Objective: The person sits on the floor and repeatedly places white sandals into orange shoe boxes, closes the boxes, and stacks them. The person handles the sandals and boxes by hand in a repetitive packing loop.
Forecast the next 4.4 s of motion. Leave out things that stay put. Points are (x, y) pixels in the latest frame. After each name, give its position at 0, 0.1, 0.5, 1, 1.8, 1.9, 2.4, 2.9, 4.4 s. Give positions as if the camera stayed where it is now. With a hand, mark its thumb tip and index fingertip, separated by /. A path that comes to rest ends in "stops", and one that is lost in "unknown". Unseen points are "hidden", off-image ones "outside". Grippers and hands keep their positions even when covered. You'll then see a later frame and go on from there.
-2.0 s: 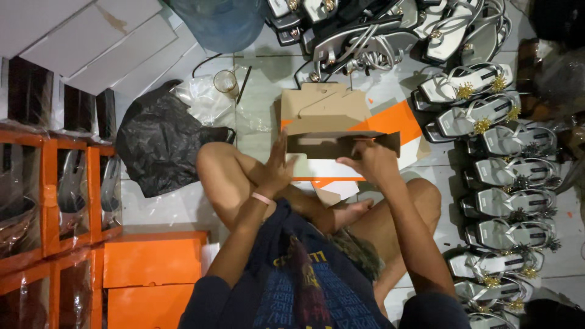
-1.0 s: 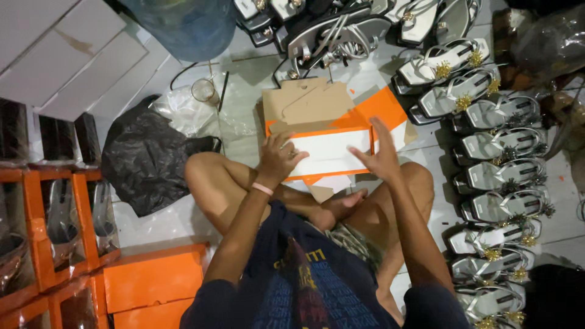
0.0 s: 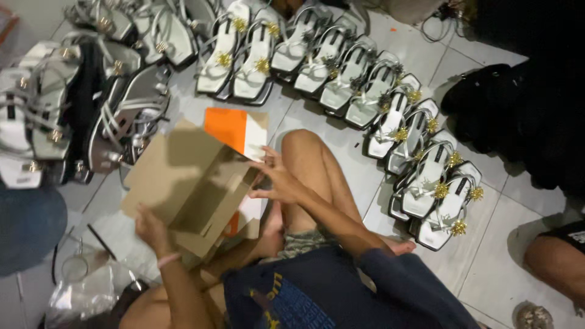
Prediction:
orange shoe box: (197, 187) (191, 186) (191, 186) (191, 186) (191, 186) (191, 186) (191, 186) (191, 186) (187, 195)
white sandal with gold flower: (413, 135) (413, 135) (407, 140) (409, 138) (291, 186) (272, 191) (301, 128) (264, 157) (93, 280)
white sandal with gold flower: (407, 149) (407, 149) (402, 151) (404, 153) (254, 190) (233, 200) (194, 192) (208, 196) (153, 256)
left hand: (141, 205)/(154, 210) (145, 216)/(145, 218) (169, 265)/(169, 262) (174, 259)/(172, 259) (181, 253)/(173, 222) (176, 245)/(169, 224) (142, 242)/(124, 230) (181, 233)/(182, 229) (159, 267)/(141, 255)
right hand: (258, 194)/(255, 166) (317, 147)/(332, 136) (401, 163)/(391, 159) (386, 162)/(383, 159) (322, 185)/(310, 170) (297, 185)/(286, 172) (315, 144)/(313, 134) (293, 160)/(280, 147) (220, 201)/(187, 178)

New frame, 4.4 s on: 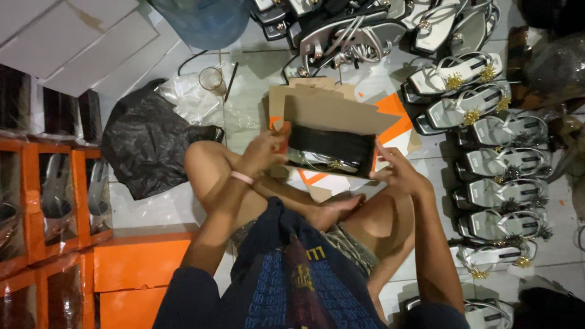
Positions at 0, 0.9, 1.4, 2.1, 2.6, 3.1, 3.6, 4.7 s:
orange shoe box: (333, 137) (326, 139) (318, 146) (324, 150) (323, 151) (322, 152) (321, 148) (308, 125)
black plastic bag: (149, 142) (149, 142) (149, 142) (149, 142) (149, 142) (149, 142) (149, 142) (135, 138)
left hand: (283, 160)/(285, 139) (293, 159)/(279, 150) (288, 154)/(263, 128) (297, 176)/(305, 166) (313, 182)/(311, 180) (314, 177)/(309, 170) (313, 175)/(312, 168) (136, 135)/(122, 125)
right hand: (371, 178)/(376, 140) (327, 138)/(353, 104) (323, 155)/(317, 127) (341, 179)/(332, 161) (329, 189)/(330, 181) (327, 182)/(340, 177) (325, 175)/(324, 164) (285, 151)/(285, 102)

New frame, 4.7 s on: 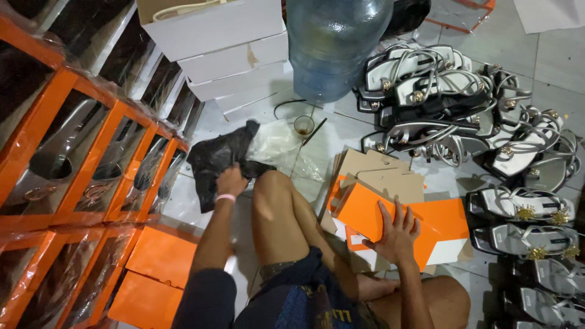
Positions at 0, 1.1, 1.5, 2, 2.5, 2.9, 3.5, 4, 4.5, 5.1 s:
orange shoe box: (384, 222) (394, 228) (396, 225) (397, 228) (389, 227) (379, 214) (365, 180) (288, 158) (221, 199) (213, 211)
black plastic bag: (222, 163) (259, 118) (292, 164) (336, 172) (220, 150) (221, 143) (229, 110) (243, 127) stops
crumpled clear plastic wrap: (276, 144) (320, 52) (327, 88) (368, 96) (284, 140) (275, 134) (272, 92) (284, 109) stops
left hand: (245, 175)/(238, 163) (243, 109)/(234, 93) (312, 145)/(300, 122) (324, 155)/(315, 136) (245, 166)/(240, 138) (254, 169)/(246, 139) (257, 108)/(249, 91) (224, 207)/(211, 201) (154, 231)/(154, 227) (249, 217)/(227, 191)
right hand: (363, 243)/(382, 203) (373, 246)/(392, 207) (376, 243)/(396, 206) (375, 245)/(394, 208) (370, 249)/(389, 211) (360, 232)/(378, 195) (356, 199)/(371, 161) (286, 181)/(295, 130) (199, 220)/(210, 174) (242, 180)/(232, 169)

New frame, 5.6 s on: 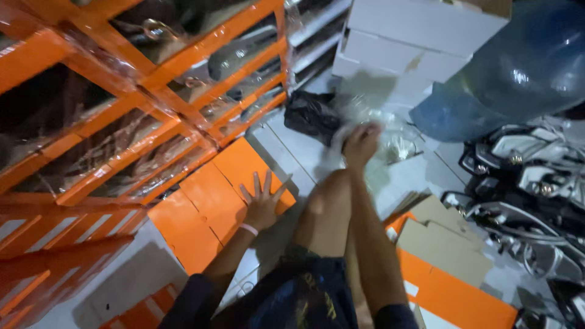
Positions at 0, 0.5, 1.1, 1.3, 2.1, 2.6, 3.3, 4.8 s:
orange shoe box: (254, 176) (246, 185) stops
orange shoe box: (448, 279) (448, 279) (473, 325) outside outside outside outside outside
left hand: (281, 213)/(284, 184) (326, 206)/(326, 180) outside outside (433, 307)/(459, 303) (453, 314)/(479, 310) outside/(473, 313) (406, 264)/(407, 255)
right hand: (363, 124)/(369, 119) (372, 139)/(393, 121) outside outside outside outside outside outside

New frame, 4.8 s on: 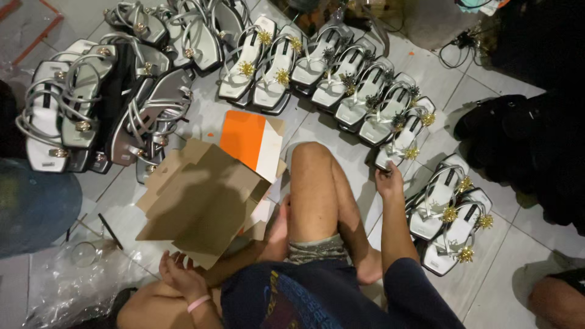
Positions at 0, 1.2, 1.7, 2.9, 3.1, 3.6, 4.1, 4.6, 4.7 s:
orange shoe box: (206, 203) (206, 203) (206, 203) (206, 203) (206, 203) (206, 203) (211, 188) (199, 184) (197, 183)
white sandal with gold flower: (405, 135) (426, 120) (360, 159) (261, 153) (200, 195) (187, 203) (155, 203) stops
white sandal with gold flower: (400, 146) (423, 130) (318, 124) (195, 213) (141, 241) (108, 246) stops
left hand: (168, 260)/(166, 253) (189, 241)/(184, 239) (197, 221)/(188, 204) (204, 217)/(199, 205) (200, 221)/(173, 196) (194, 218)/(187, 206) (189, 229)/(176, 225) (186, 227)/(164, 211) (185, 226)/(161, 208)
right hand: (393, 153)/(389, 155) (419, 123)/(418, 118) (363, 159)/(360, 149) (301, 170)/(282, 147) (263, 192)/(233, 180) (242, 192)/(225, 185) (259, 162)/(250, 144) (246, 179)/(223, 151) (245, 180)/(222, 152)

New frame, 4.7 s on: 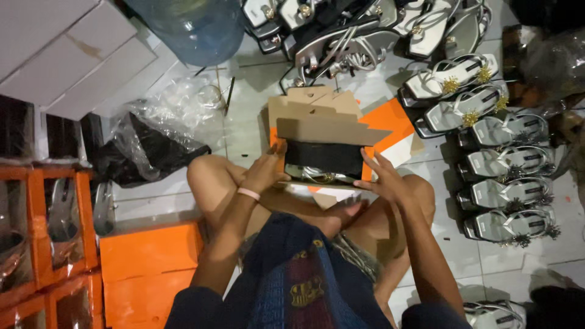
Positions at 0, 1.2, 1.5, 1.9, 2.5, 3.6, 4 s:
orange shoe box: (324, 154) (321, 162) (324, 166) stops
left hand: (288, 174)/(284, 145) (292, 174)/(273, 149) (302, 192)/(303, 179) (301, 196)/(308, 183) (316, 200)/(316, 199) (314, 201)/(318, 197) (317, 206)/(318, 193)
right hand: (356, 186)/(362, 151) (325, 171)/(318, 143) (344, 193)/(335, 173) (344, 195)/(334, 178) (331, 205)/(328, 198) (330, 198)/(335, 189) (329, 198)/(333, 192)

